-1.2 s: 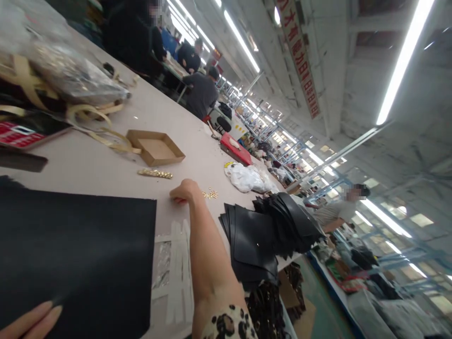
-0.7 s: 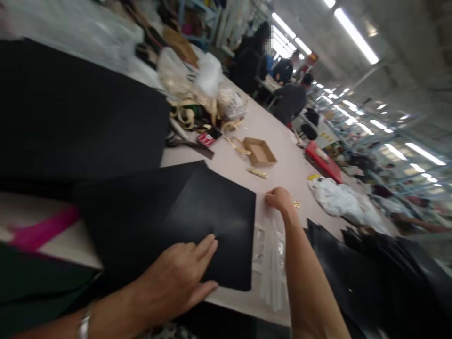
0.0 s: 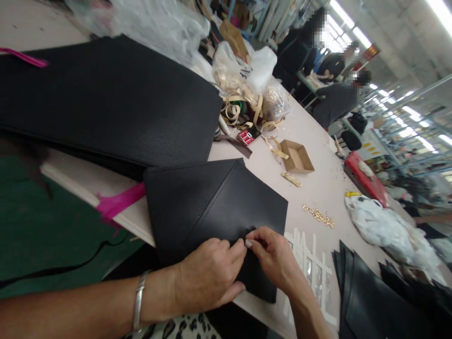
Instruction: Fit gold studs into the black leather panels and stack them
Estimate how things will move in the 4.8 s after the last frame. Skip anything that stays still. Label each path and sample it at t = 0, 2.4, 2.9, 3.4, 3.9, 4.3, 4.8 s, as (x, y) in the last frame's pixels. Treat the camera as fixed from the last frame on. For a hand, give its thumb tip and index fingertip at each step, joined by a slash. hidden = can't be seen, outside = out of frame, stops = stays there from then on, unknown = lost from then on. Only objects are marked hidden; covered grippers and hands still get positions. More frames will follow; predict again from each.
black leather panel: (237, 231) (286, 242) (368, 300) stops
black leather panel: (180, 202) (180, 202) (180, 202) (180, 202) (209, 225) (216, 225) (204, 225)
small gold stud: (246, 241) (294, 255) (376, 321) stops
left hand: (244, 288)/(246, 252) (245, 266)/(251, 252) (250, 277)/(257, 239) (186, 243)/(203, 223) (169, 240)/(180, 227) (192, 226)/(184, 237) (193, 238)/(194, 239)
right hand: (251, 240)/(247, 244) (353, 270)/(361, 247) (295, 290)/(287, 270) (204, 251)/(200, 251) (205, 214)/(208, 215) (207, 219)/(207, 220) (208, 221)/(220, 219)

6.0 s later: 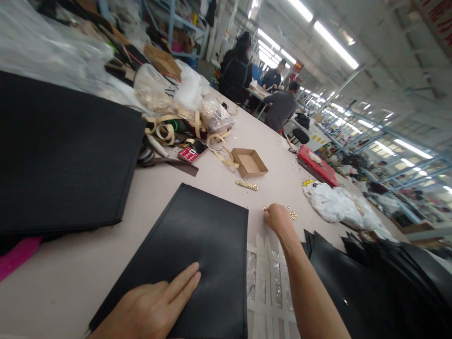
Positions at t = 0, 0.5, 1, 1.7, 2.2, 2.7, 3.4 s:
black leather panel: (194, 266) (189, 270) (185, 267) (184, 261) stops
left hand: (157, 337)/(199, 280) outside/(199, 284) outside/(195, 287) outside/(192, 295) (180, 327)/(192, 294) (179, 323)/(192, 294) (180, 321)/(193, 295)
right hand: (269, 213)/(267, 214) (260, 216)/(260, 219) (202, 274)/(199, 282) (198, 272)/(197, 282) (198, 272)/(197, 282) (198, 273)/(197, 283) (202, 271)/(204, 278)

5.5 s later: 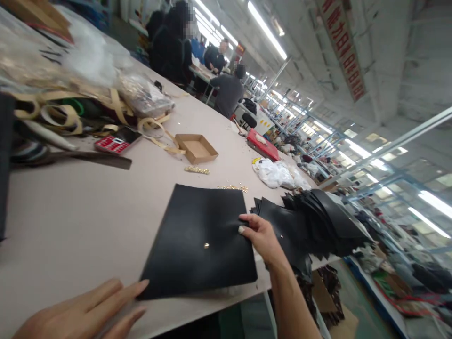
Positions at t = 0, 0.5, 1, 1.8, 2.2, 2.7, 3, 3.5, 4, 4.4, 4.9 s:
black leather panel: (201, 241) (280, 231) (283, 237) (196, 265) (196, 265) hidden hidden hidden hidden hidden hidden
small gold stud: (206, 246) (252, 245) (288, 245) hidden hidden hidden hidden hidden hidden hidden hidden
right hand: (240, 229)/(238, 219) (263, 222)/(266, 210) (265, 238)/(262, 227) outside outside outside unknown

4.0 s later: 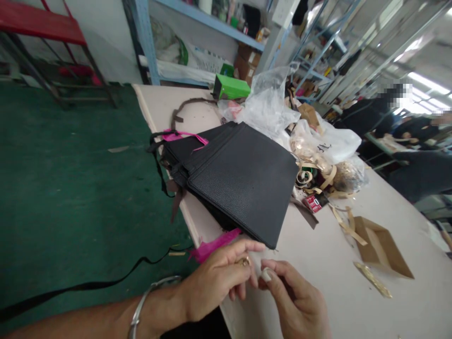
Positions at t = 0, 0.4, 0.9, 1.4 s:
left hand: (253, 271)/(264, 250) (234, 242)/(235, 226) (232, 235)/(231, 226) (248, 222)/(249, 210)
right hand: (268, 274)/(260, 274) (272, 187)/(264, 181) (265, 201)/(257, 188) (261, 194)/(253, 195)

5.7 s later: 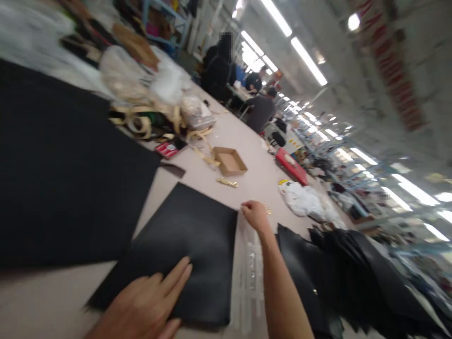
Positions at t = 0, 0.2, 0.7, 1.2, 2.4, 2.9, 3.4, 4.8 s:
black leather panel: (180, 256) (181, 261) (184, 257) (187, 258) (298, 279) (298, 279) hidden hidden
black leather panel: (71, 188) (71, 188) (71, 188) (71, 188) (71, 188) (71, 188) (71, 188) (34, 194)
small gold stud: hidden (209, 245) (185, 268) (185, 266) hidden hidden hidden hidden
left hand: (164, 310)/(190, 272) (177, 321)/(188, 271) (177, 326)/(185, 277) (175, 315)/(184, 283) (159, 312)/(176, 254) (99, 319)/(110, 253) (1, 314)/(16, 287) outside
right hand: (241, 207)/(239, 209) (212, 241)/(211, 243) (189, 266)/(186, 269) (192, 263)/(192, 267) (274, 284)/(273, 268) (121, 301)/(106, 295) (101, 228)/(109, 221) (130, 227)/(140, 223)

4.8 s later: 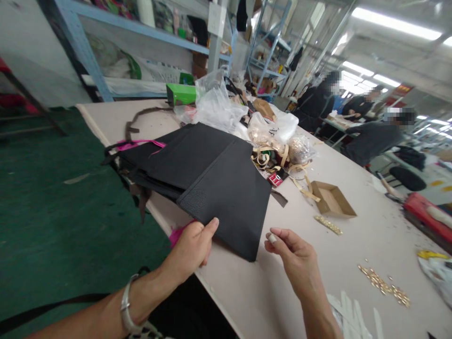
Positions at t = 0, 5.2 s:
right hand: (270, 236)/(269, 234) (312, 289)/(305, 287)

